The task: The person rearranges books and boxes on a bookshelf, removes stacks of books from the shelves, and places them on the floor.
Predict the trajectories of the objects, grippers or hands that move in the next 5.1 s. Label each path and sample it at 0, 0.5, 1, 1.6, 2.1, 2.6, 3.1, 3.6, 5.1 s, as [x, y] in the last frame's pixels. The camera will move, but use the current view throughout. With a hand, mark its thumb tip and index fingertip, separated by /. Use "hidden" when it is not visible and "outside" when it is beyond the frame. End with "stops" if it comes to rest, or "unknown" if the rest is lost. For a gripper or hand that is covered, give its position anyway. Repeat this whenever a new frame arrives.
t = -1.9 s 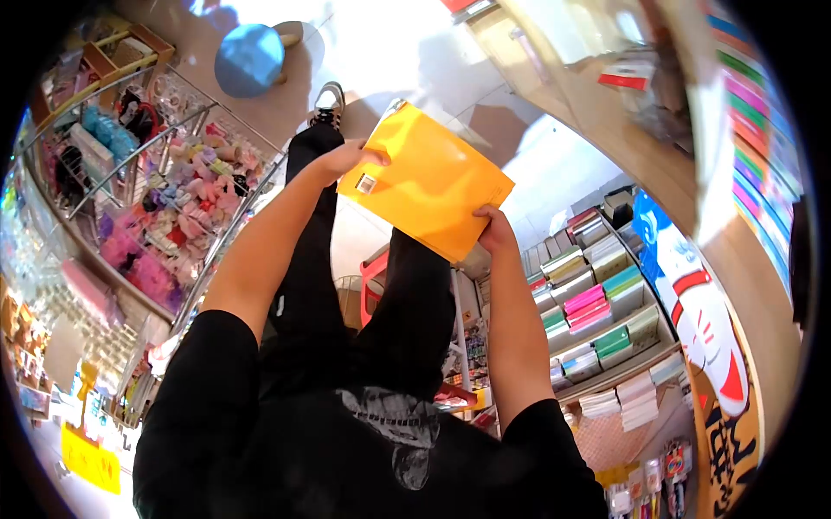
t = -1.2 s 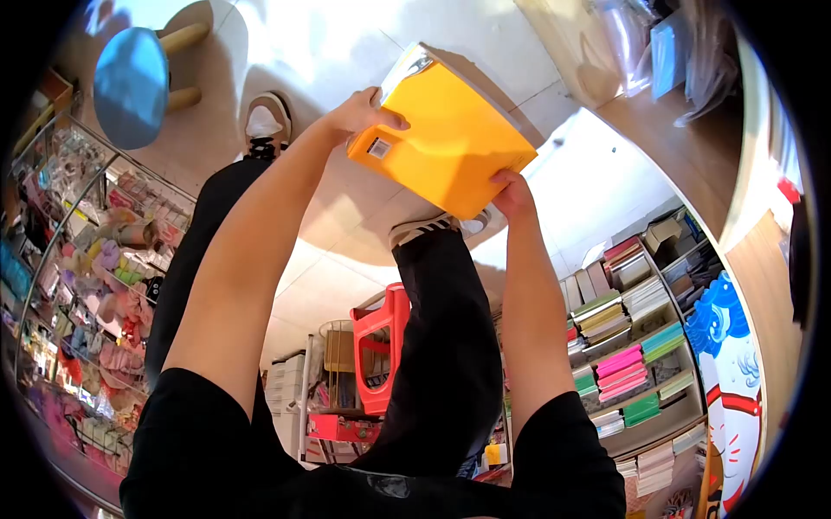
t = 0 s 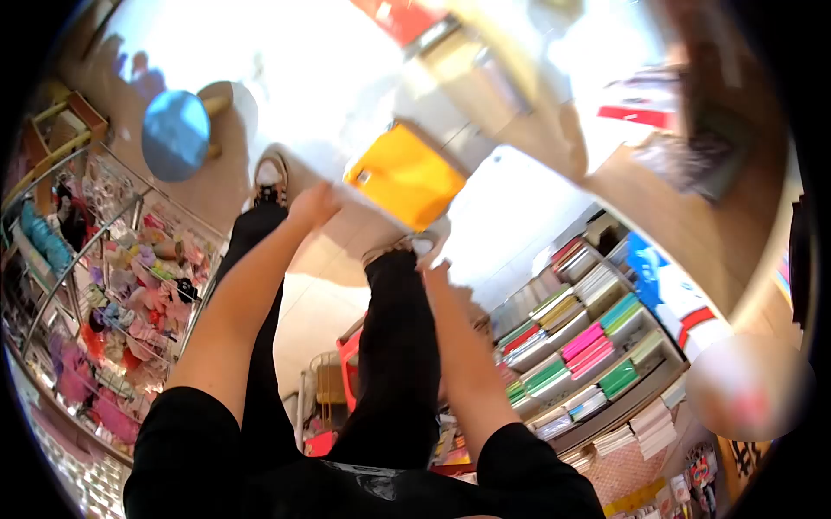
left hand: [337, 207]/[328, 184] [263, 253]/[258, 231] unknown
right hand: [416, 265]/[439, 261] [466, 273]/[471, 240] unknown

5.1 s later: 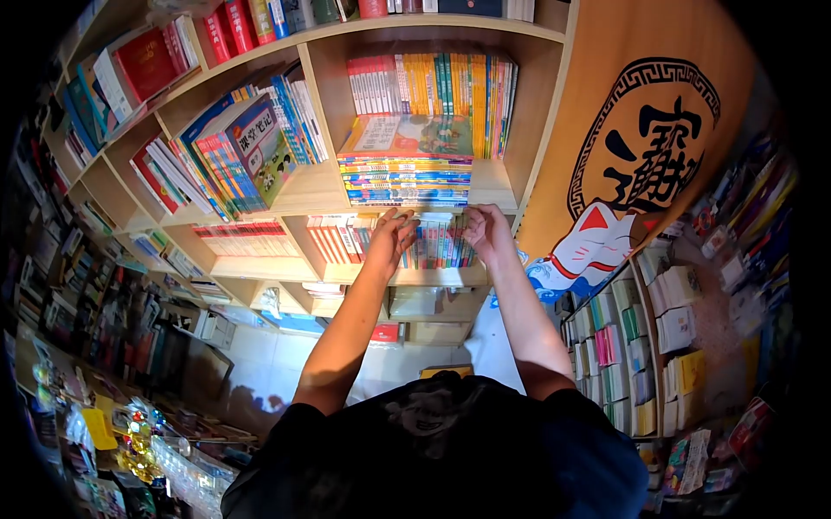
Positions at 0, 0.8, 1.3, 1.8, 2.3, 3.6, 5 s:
stack of workbooks with green and orange cartoon cover: [406, 160] [406, 160] [406, 160] [408, 161] [422, 187] [417, 273] [383, 387]
left hand: [400, 219]/[396, 208] [439, 207]/[447, 203] [437, 201]/[441, 204] [433, 204]/[439, 205] [396, 204]/[422, 206] [375, 299]/[384, 288] [369, 396]/[379, 400]
right hand: [479, 205]/[477, 209] [478, 206]/[472, 204] [483, 162]/[480, 185] [462, 130]/[451, 160] [467, 193]/[454, 210] [462, 273]/[444, 250] [396, 383]/[398, 382]

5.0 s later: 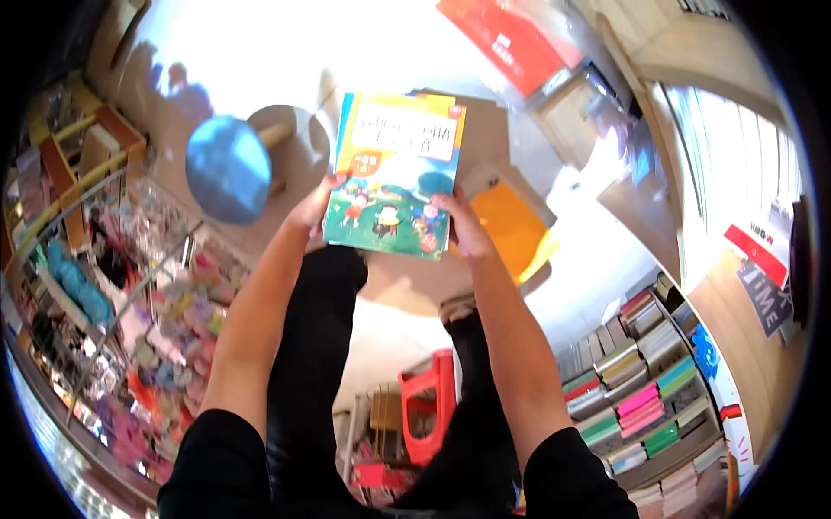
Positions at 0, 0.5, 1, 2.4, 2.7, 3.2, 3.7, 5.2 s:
stack of workbooks with green and orange cartoon cover: [395, 175] [410, 131] [413, 139] [425, 188] stops
left hand: [344, 174]/[364, 183] [368, 137]/[380, 132] [372, 141]/[353, 128] unknown
right hand: [434, 198]/[437, 177] [434, 172]/[439, 151] [430, 174]/[444, 156] outside/[663, 506] unknown

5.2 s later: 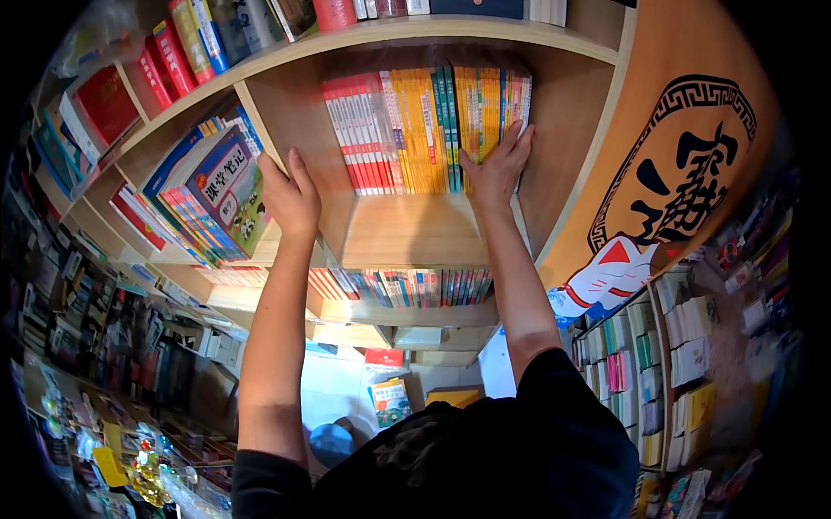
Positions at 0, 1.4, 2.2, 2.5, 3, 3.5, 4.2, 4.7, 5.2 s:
stack of yellow books with white text panel on cover: [493, 117] [490, 110] [491, 111] [494, 111] [493, 112] [505, 140] [503, 143] [503, 203] [502, 244]
left hand: [294, 150]/[280, 151] [296, 151]/[284, 147] [296, 151]/[282, 150] [295, 151]/[282, 155] [296, 152]/[283, 156] [296, 151]/[280, 147] [410, 301]/[420, 303] [454, 269]/[496, 253] [457, 309]/[497, 285]
right hand: [465, 152]/[521, 124] [460, 143]/[522, 109] [461, 143]/[523, 115] [461, 141]/[524, 106] [464, 142]/[525, 107] [468, 184]/[548, 147] [469, 188]/[551, 156] [475, 280]/[581, 245] [475, 350]/[589, 307]

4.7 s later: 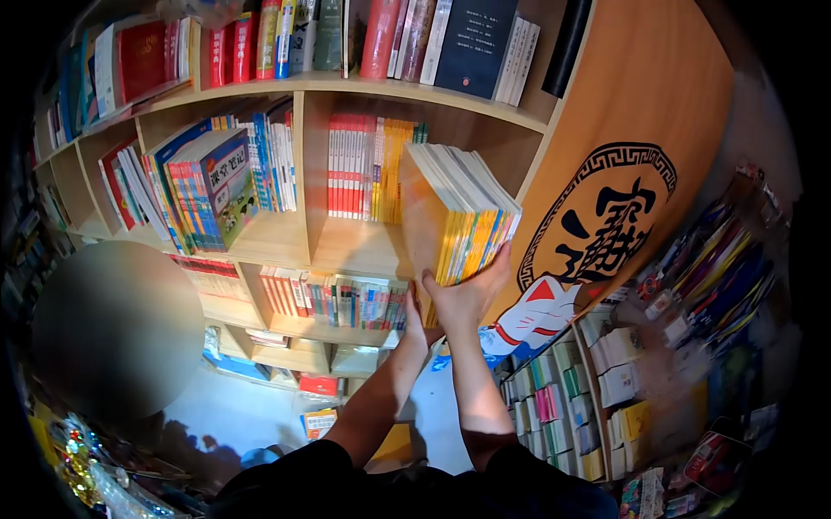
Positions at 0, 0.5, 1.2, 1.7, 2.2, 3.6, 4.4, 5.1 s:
stack of yellow books with white text panel on cover: [457, 223] [466, 245] [391, 376] [362, 439] [370, 449] [350, 452] [324, 433] [324, 433]
left hand: [410, 278]/[443, 270] [411, 309]/[444, 294] [304, 396]/[324, 382] [305, 446]/[317, 438] [324, 467]/[319, 454] [326, 463]/[326, 462] [304, 439]/[302, 435] [303, 438]/[303, 437]
right hand: [436, 272]/[512, 245] [437, 319]/[520, 279] [488, 331]/[452, 316] [435, 409]/[411, 422] [429, 417]/[416, 427] [380, 436]/[376, 442] [349, 429]/[343, 429] [347, 429]/[343, 430]

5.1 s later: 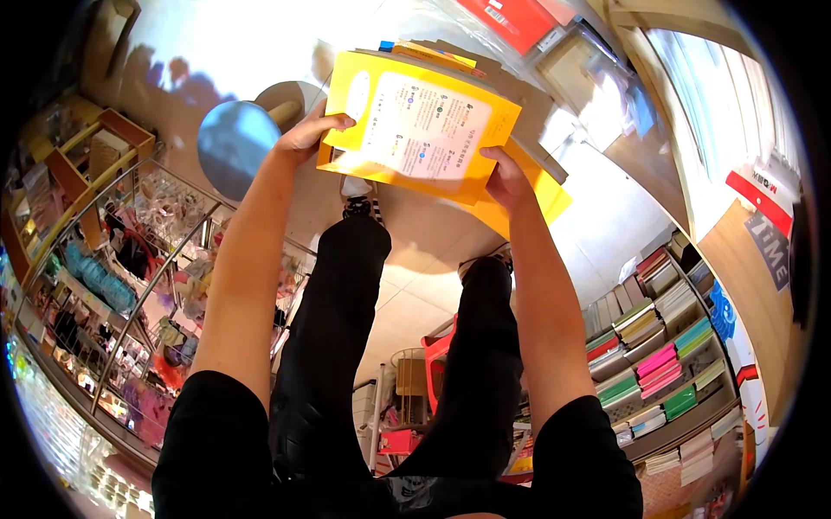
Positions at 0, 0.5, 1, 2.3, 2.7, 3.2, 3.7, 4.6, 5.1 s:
left hand: [351, 123]/[355, 103] [342, 122]/[316, 117] [342, 201]/[316, 188] [376, 457]/[349, 423] [392, 489]/[369, 449] unknown
right hand: [482, 151]/[469, 137] [495, 185]/[486, 181] [516, 261]/[504, 252] [597, 422]/[579, 406] [663, 440]/[659, 411] [662, 487]/[658, 459] unknown

